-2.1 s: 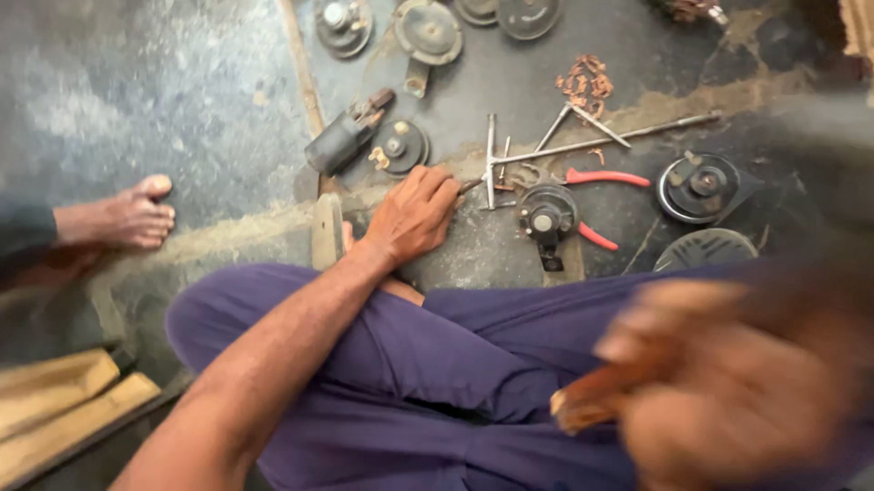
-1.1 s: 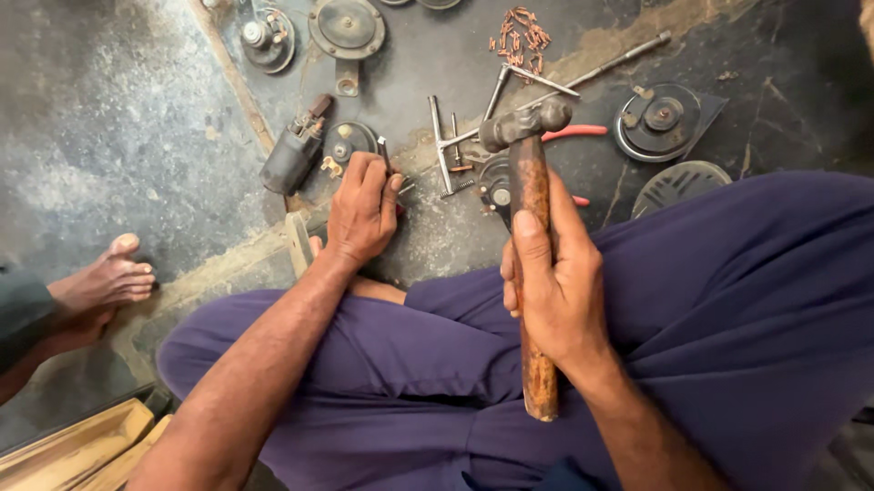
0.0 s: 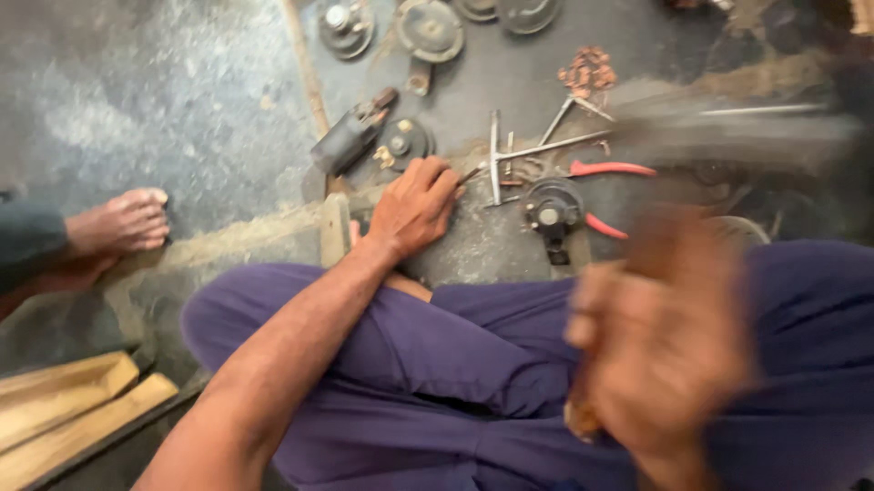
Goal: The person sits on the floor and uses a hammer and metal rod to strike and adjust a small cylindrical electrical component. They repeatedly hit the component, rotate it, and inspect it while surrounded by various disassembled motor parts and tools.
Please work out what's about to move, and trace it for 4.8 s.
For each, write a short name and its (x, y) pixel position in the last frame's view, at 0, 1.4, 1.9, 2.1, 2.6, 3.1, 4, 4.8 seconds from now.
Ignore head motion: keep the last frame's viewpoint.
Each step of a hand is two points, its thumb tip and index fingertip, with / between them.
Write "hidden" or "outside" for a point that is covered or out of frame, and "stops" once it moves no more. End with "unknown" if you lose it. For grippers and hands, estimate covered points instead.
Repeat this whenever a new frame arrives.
ball-peen hammer with wooden handle: (655, 266) (602, 232) (593, 233) (589, 234) (560, 250) (685, 327) (641, 237) (557, 245)
thin metal rod: (467, 177) (451, 168) (464, 171) (470, 175) (473, 178) (481, 177) (437, 154) (456, 161)
left hand: (459, 195)/(454, 180) (459, 182)/(453, 177) (466, 186)/(461, 176) (469, 188)/(466, 175) (468, 191)/(465, 177) (465, 195)/(462, 184) (448, 166)/(441, 166) (452, 182)/(446, 173)
right hand: (639, 299)/(683, 224) (602, 203)/(610, 154) (586, 208)/(606, 159) (584, 205)/(599, 157) (547, 221)/(569, 170) (550, 255)/(563, 224) (652, 202)/(640, 156) (545, 213)/(559, 157)

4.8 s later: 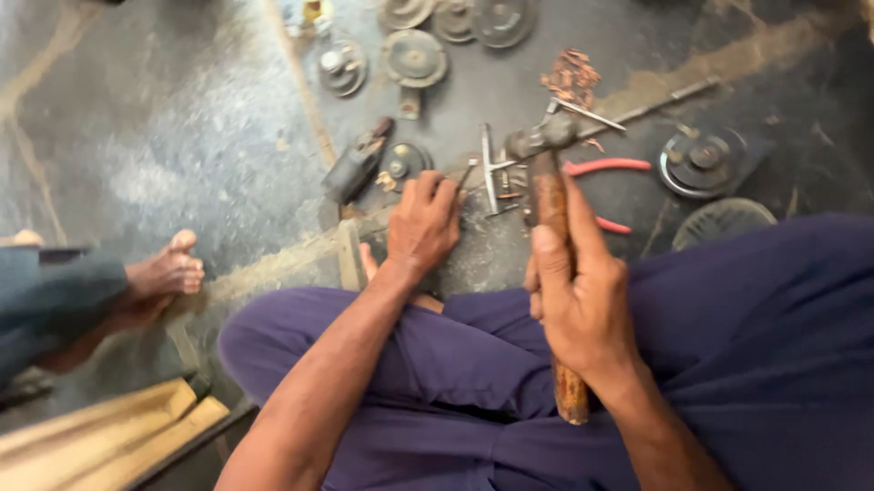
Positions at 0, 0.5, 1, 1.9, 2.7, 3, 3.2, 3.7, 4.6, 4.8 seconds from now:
ball-peen hammer with wooden handle: (556, 259) (692, 274) (555, 266) (593, 231) (589, 233) (590, 232) (589, 231) (574, 239) (535, 257) (750, 300)
thin metal rod: (463, 179) (474, 179) (467, 174) (446, 160) (447, 157) (444, 161) (448, 166) (458, 171) (467, 186) (471, 180)
left hand: (461, 199)/(454, 191) (464, 201)/(458, 193) (456, 205)/(451, 194) (446, 186)/(446, 180) (452, 182)/(448, 175) (454, 181)/(447, 176) (456, 186)/(450, 179) (459, 189)/(459, 175) (465, 198)/(462, 187) (461, 198)/(461, 186)
right hand: (540, 229)/(553, 170) (534, 229)/(530, 175) (537, 227)/(544, 178) (590, 193)/(591, 148) (584, 197)/(588, 151) (585, 196)/(592, 149) (585, 195)/(591, 148) (560, 207)/(575, 158) (518, 223)/(520, 180) (564, 229)/(562, 170)

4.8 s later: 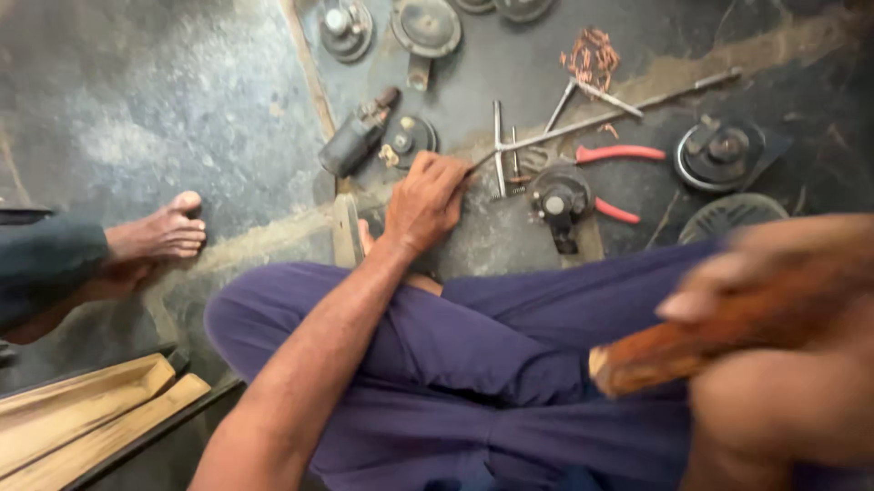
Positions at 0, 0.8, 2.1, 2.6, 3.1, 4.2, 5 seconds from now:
ball-peen hammer with wooden handle: (778, 307) (636, 208) (562, 234) (783, 289) (625, 222) (636, 213) (539, 242)
thin metal rod: (477, 165) (429, 143) (449, 162) (455, 165) (437, 133) (436, 159) (446, 166)
left hand: (465, 183)/(466, 171) (447, 163)/(444, 157) (457, 178)/(457, 164) (457, 181)/(456, 169) (444, 162)/(442, 156) (450, 182)/(452, 174) (448, 184)/(447, 174)
right hand: (586, 224)/(584, 160) (649, 174)/(633, 130) (552, 195)/(557, 148) (562, 227)/(567, 193) (630, 179)/(640, 123) (645, 185)/(643, 131) (531, 213)/(541, 160)

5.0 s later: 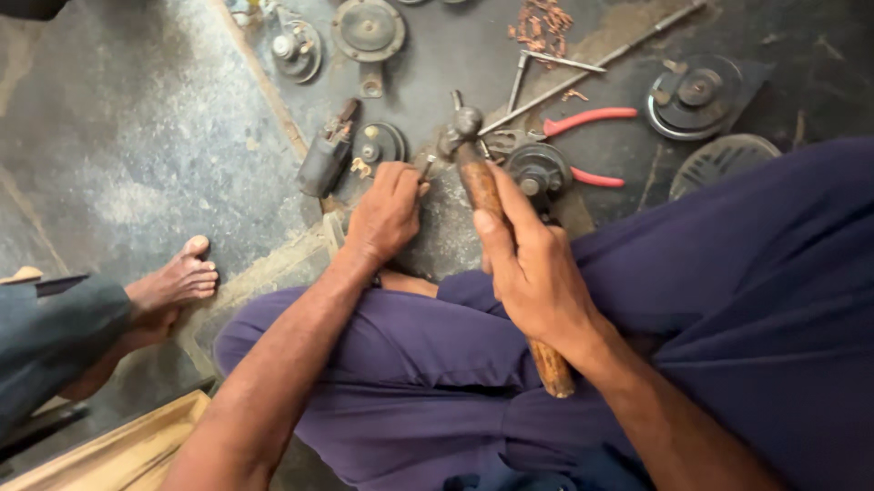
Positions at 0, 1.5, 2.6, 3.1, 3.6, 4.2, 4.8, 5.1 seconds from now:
ball-peen hammer with wooden handle: (498, 239) (558, 200) (539, 224) (579, 146) (580, 119) (531, 171) (588, 129) (595, 126)
thin metal rod: (425, 170) (411, 160) (430, 166) (454, 194) (455, 269) stops
red cylindrical electrical component: hidden (416, 202) hidden (376, 219) (398, 203) (340, 278) (324, 259) (330, 254)
left hand: (423, 190)/(420, 180) (417, 180)/(414, 175) (431, 186)/(423, 178) (463, 194)/(456, 180) (407, 226)/(388, 189) (397, 269)/(348, 235) (390, 245)/(334, 213) (393, 242)/(338, 209)
right hand: (482, 212)/(486, 155) (557, 167)/(543, 123) (519, 187)/(513, 160) (565, 113)/(604, 56) (552, 165)/(587, 69) (498, 113)/(467, 50) (531, 67)/(494, 25) (534, 50)/(502, 12)

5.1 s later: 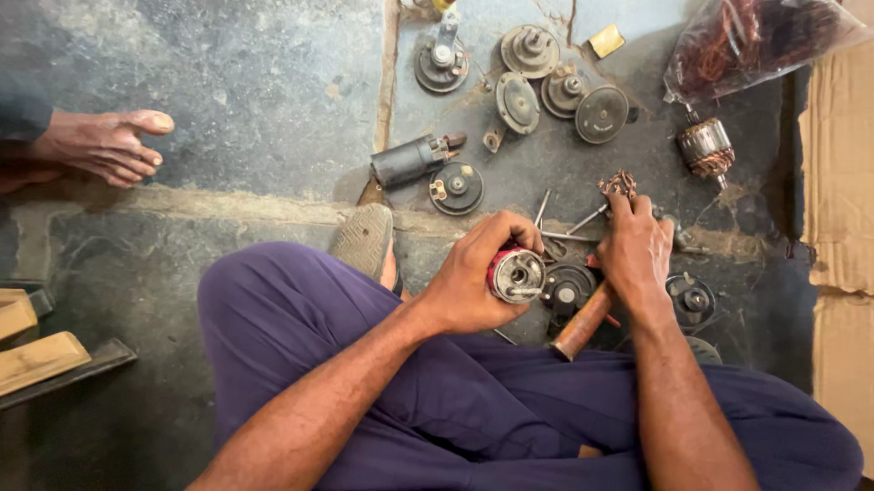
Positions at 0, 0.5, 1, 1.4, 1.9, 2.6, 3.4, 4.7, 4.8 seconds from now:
thin metal rod: (504, 337) (504, 337) (504, 337) (504, 337) (504, 337) (504, 337) (504, 337) (534, 280) (530, 279)
red cylindrical electrical component: (515, 276) (516, 266) (510, 260) (507, 258) (505, 258) (506, 255) (482, 253) (522, 281) (523, 288)
short T-handle socket wrench: (601, 211) (599, 195) (596, 186) (595, 189) (596, 188) (607, 189) (626, 212) stops
left hand: (525, 292)/(525, 244) (528, 285)/(526, 237) (526, 282)/(522, 236) (525, 281)/(521, 232) (523, 277)/(514, 230) (520, 271)/(513, 226) (492, 260)/(483, 225) (521, 303)/(536, 263) (524, 293)/(541, 270)
right hand: (612, 228)/(611, 194) (605, 202)/(611, 187) (604, 195)/(614, 185) (601, 201)/(613, 187) (601, 200)/(613, 186) (596, 203)/(621, 178) (546, 272)/(550, 246) (551, 299)/(552, 289) (551, 290)/(554, 278)

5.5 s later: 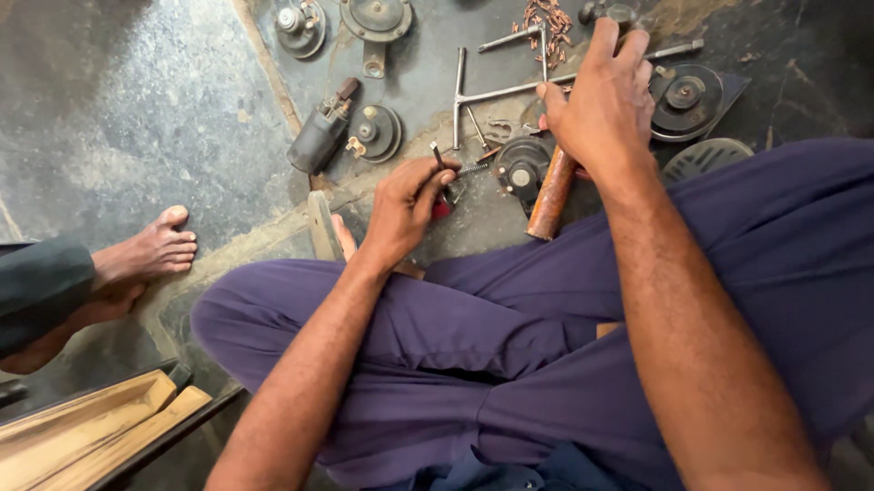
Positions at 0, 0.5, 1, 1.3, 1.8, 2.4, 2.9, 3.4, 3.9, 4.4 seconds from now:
ball-peen hammer with wooden handle: (574, 123) (574, 129) (610, 187) (605, 264) (512, 256) (549, 248) (570, 253) (566, 250) (513, 257) (708, 343)
thin metal rod: (441, 166) (450, 170) (461, 179) (464, 181) (463, 182) (462, 183) (435, 180) (440, 184) (453, 190) (456, 190)
left hand: (450, 176)/(452, 163) (459, 184)/(456, 180) (457, 196)/(456, 181) (459, 197)/(458, 183) (459, 200)/(456, 185) (456, 201)/(454, 191) (444, 195)/(442, 192) (448, 199)/(445, 193) (446, 208)/(447, 195) (450, 209)/(448, 197)
right hand: (544, 92)/(604, 26) (572, 100)/(634, 14) (582, 187)/(620, 95) (559, 284)/(609, 199) (487, 270)/(507, 198) (511, 256)/(552, 179) (549, 253)/(585, 189) (544, 249)/(579, 183) (485, 259)/(512, 182) (487, 277)/(506, 202)

